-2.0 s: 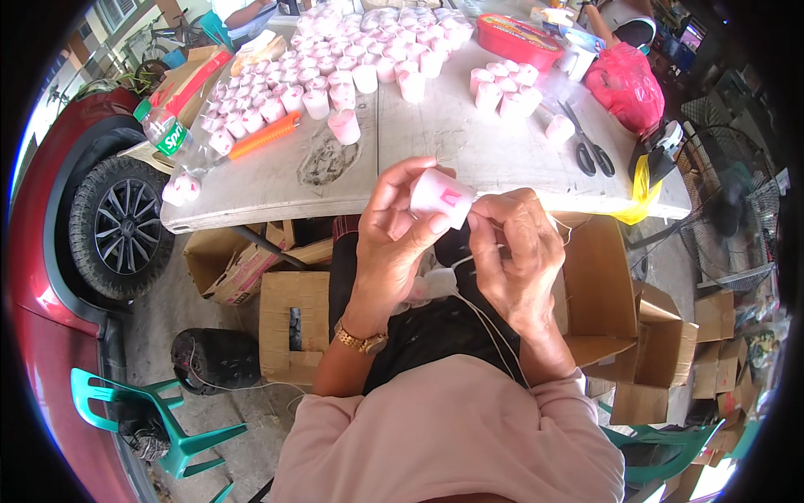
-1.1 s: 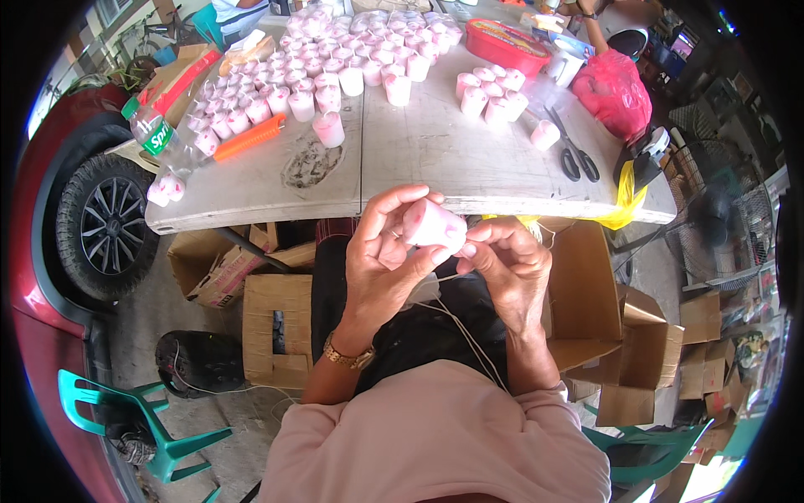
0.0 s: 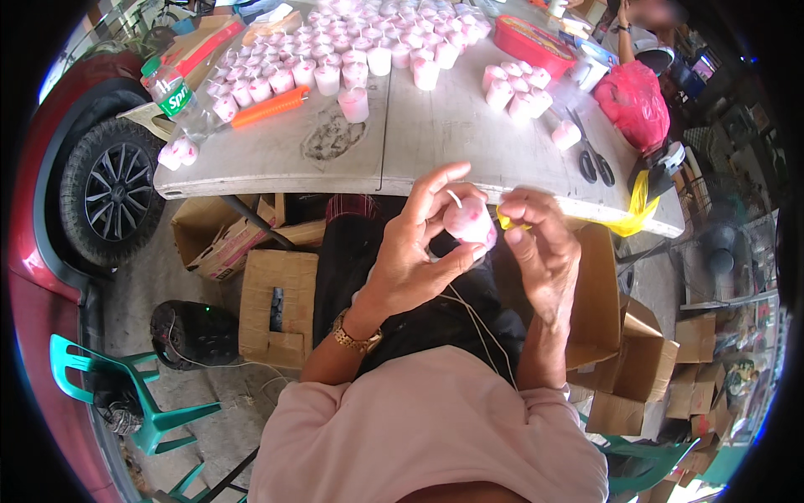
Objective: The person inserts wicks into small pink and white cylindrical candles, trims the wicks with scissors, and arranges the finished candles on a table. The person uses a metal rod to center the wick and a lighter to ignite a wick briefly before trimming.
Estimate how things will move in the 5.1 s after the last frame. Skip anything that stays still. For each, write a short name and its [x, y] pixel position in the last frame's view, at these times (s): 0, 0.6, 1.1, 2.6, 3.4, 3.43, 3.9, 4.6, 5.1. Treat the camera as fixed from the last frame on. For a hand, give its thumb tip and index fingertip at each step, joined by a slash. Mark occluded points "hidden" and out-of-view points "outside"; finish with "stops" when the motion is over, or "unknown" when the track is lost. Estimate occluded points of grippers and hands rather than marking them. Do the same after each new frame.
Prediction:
small pink and white candle: [469, 223] [415, 231] [425, 294] stops
small pink and white candle: [499, 94] [499, 94] [499, 94] [460, 168] [440, 177] [446, 181] [445, 186] [450, 196] [449, 197]
long white wick string: [475, 314] [536, 335] [560, 342] [468, 289] [468, 290] [469, 290] [472, 290] [471, 294] [480, 287]
left hand: [484, 249]/[466, 168] [407, 245]/[427, 218] [450, 273]/[460, 248] [432, 167]/[450, 133] [427, 195]/[428, 140] [430, 199]/[431, 142] [433, 204]/[430, 147] [443, 215]/[426, 146] [446, 217]/[424, 142]

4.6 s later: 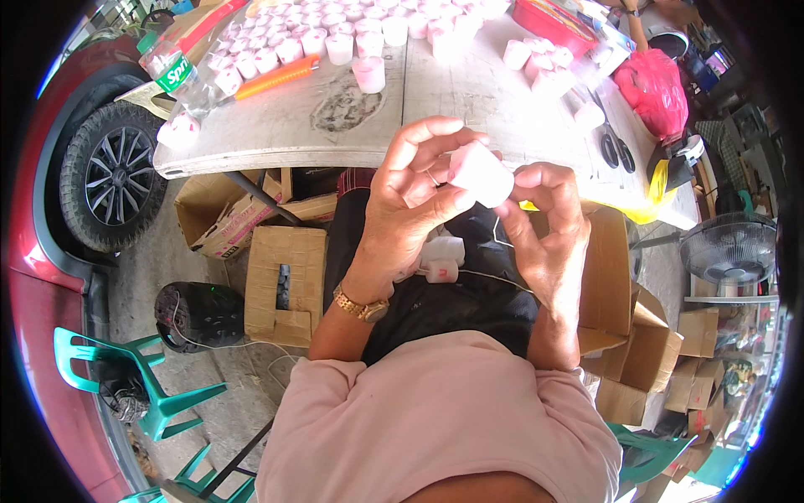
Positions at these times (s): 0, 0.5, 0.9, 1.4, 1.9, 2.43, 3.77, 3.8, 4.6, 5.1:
small pink and white candle: [481, 174] [482, 174] [484, 178] [478, 226] [450, 244] [443, 257] [477, 267] stops
small pink and white candle: [588, 117] [588, 117] [588, 117] [588, 117] [588, 117] [588, 117] [546, 165] [540, 170] [499, 179] [490, 180]
long white wick string: [495, 278] [504, 271] [495, 281] [502, 265] [484, 297] [532, 228] [552, 306] [549, 305] [507, 287] [512, 289]
left hand: [471, 193]/[453, 119] [474, 196]/[451, 114] [479, 203]/[457, 121] [474, 230]/[468, 145] [457, 243]/[471, 164] [460, 242]/[465, 259] [544, 139]/[561, 134] [531, 142]/[552, 138] [498, 194]/[500, 132] [495, 202]/[488, 131]
right hand: [503, 205]/[521, 188] [505, 208]/[514, 203] [504, 200]/[513, 199] [498, 209]/[498, 194] [474, 230]/[483, 217] [650, 191]/[638, 180] [591, 232]/[598, 228] [584, 229]/[591, 224] [527, 209]/[532, 196] [516, 218]/[526, 195]

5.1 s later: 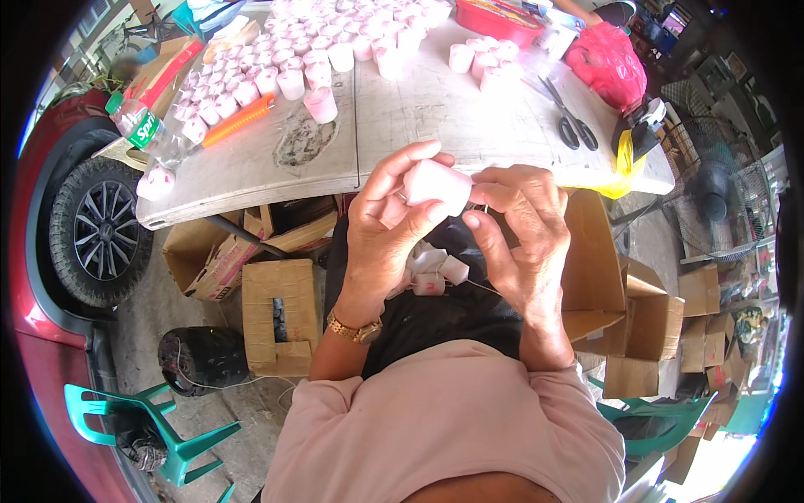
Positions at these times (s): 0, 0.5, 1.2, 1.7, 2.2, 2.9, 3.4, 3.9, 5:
small pink and white candle: [437, 187] [431, 196] [450, 209] [421, 209] [430, 249] [433, 273] [393, 240] [393, 240] hidden
small pink and white candle: [461, 58] [461, 58] [461, 58] [461, 58] [461, 58] [461, 58] [461, 58] [461, 71] [473, 154]
long white wick string: [481, 287] [487, 270] [484, 273] [472, 288] [481, 290] [584, 276] [556, 236] [545, 242] [462, 257]
left hand: [447, 208]/[431, 141] [429, 215]/[417, 150] [453, 228]/[438, 154] [434, 217]/[429, 150] [433, 260]/[446, 174] [431, 266]/[434, 252] [471, 100]/[474, 72] [458, 79]/[461, 52] [456, 156]/[458, 123]
right hand: [475, 218]/[479, 195] [474, 218]/[468, 218] [472, 225]/[477, 206] [459, 230]/[459, 222] [446, 234]/[447, 224] [752, 294]/[746, 301] [688, 245]/[692, 240] [641, 224]/[643, 224] [508, 182]/[520, 179]

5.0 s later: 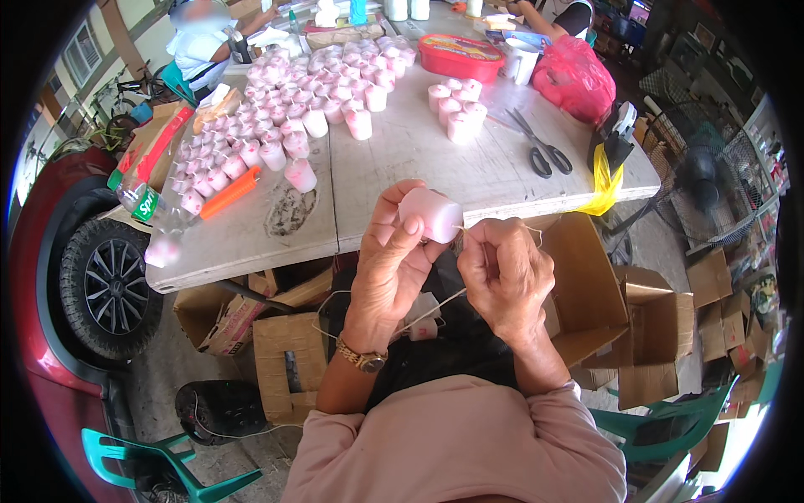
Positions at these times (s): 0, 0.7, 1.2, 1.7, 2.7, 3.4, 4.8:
small pink and white candle: [431, 215] [419, 220] [417, 236] [423, 242] [428, 241] [438, 249] [261, 225]
long white wick string: [433, 309] [448, 298] [453, 313] [458, 308] [454, 314] [448, 313] [449, 298]
left hand: [415, 220]/[418, 183] [420, 235]/[404, 188] [422, 252]/[396, 203] [429, 260]/[403, 210] [434, 257]/[407, 205] [447, 273]/[411, 201] [266, 216]/[264, 201]
right hand: [470, 233]/[478, 231] [467, 253]/[459, 225] [464, 250]/[460, 246] [459, 257]/[459, 255] [458, 253]/[464, 249] [470, 255]/[469, 260] [453, 227]/[441, 229]

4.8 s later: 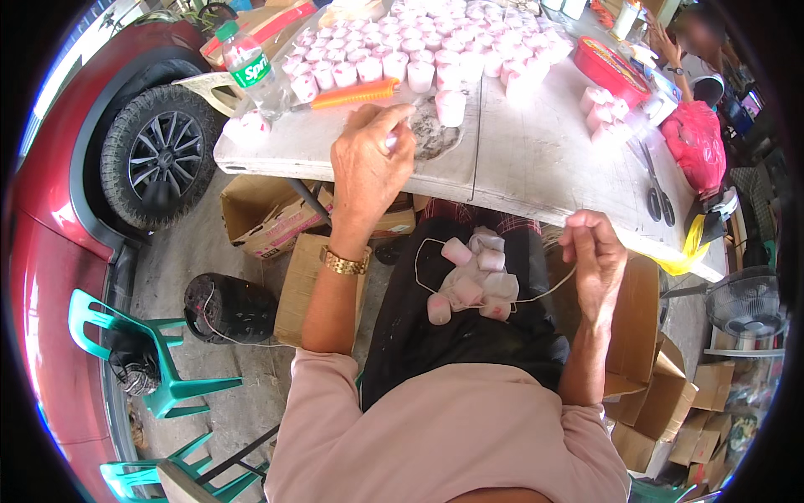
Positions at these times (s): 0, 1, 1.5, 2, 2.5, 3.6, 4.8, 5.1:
small pink and white candle: [392, 138] [418, 149] [433, 156] [421, 143] [453, 173] [464, 206] [481, 173] [471, 169]
long white wick string: [549, 290] [533, 278] [528, 289] [518, 248] hidden hidden [503, 189] [499, 187]
thin metal rod: hidden [514, 160] [512, 211] [469, 214] [479, 234] [562, 123] stops
left hand: [403, 131]/[407, 115] [506, 269]/[518, 256] [400, 115]/[437, 122] [373, 106]/[407, 113] [456, 128]/[432, 109] [484, 190]/[481, 174] [454, 152]/[466, 134] [449, 154]/[457, 130]
right hand: [579, 226]/[570, 223] [522, 209]/[502, 214] [540, 273]/[537, 269] [519, 272]/[516, 263] [499, 274]/[494, 265] [524, 206]/[520, 176] [510, 197]/[520, 184] [503, 197]/[514, 181]

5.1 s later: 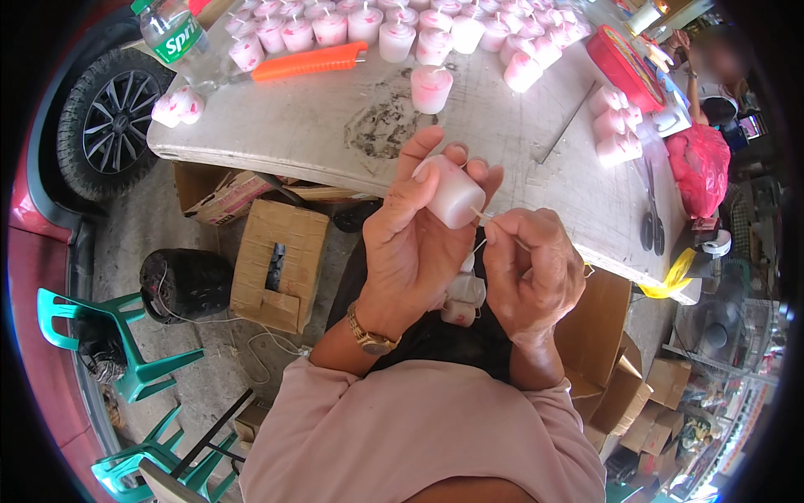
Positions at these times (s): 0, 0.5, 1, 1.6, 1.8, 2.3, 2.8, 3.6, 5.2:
small pink and white candle: [450, 191] [440, 187] [461, 202] [462, 207] [462, 209] [461, 224] [473, 241] [460, 215] [458, 216]
long white wick string: [482, 215] [471, 212] [482, 226] [477, 252] [476, 253] [492, 222] [516, 256] [502, 243] [483, 242]
left hand: [421, 168]/[437, 130] [437, 182]/[416, 119] [456, 205]/[434, 120] [473, 216]/[434, 121] [472, 216]/[432, 122] [489, 231]/[493, 187] [461, 209]/[472, 205] [437, 225]/[441, 172] [443, 240]/[431, 158]
right hand: [486, 224]/[505, 216] [489, 232]/[496, 217] [488, 231]/[501, 218] [493, 237]/[496, 231] [494, 235]/[496, 228] [498, 230]/[499, 228] [497, 245]/[511, 242] [489, 238]/[495, 227] [495, 233]/[504, 234]

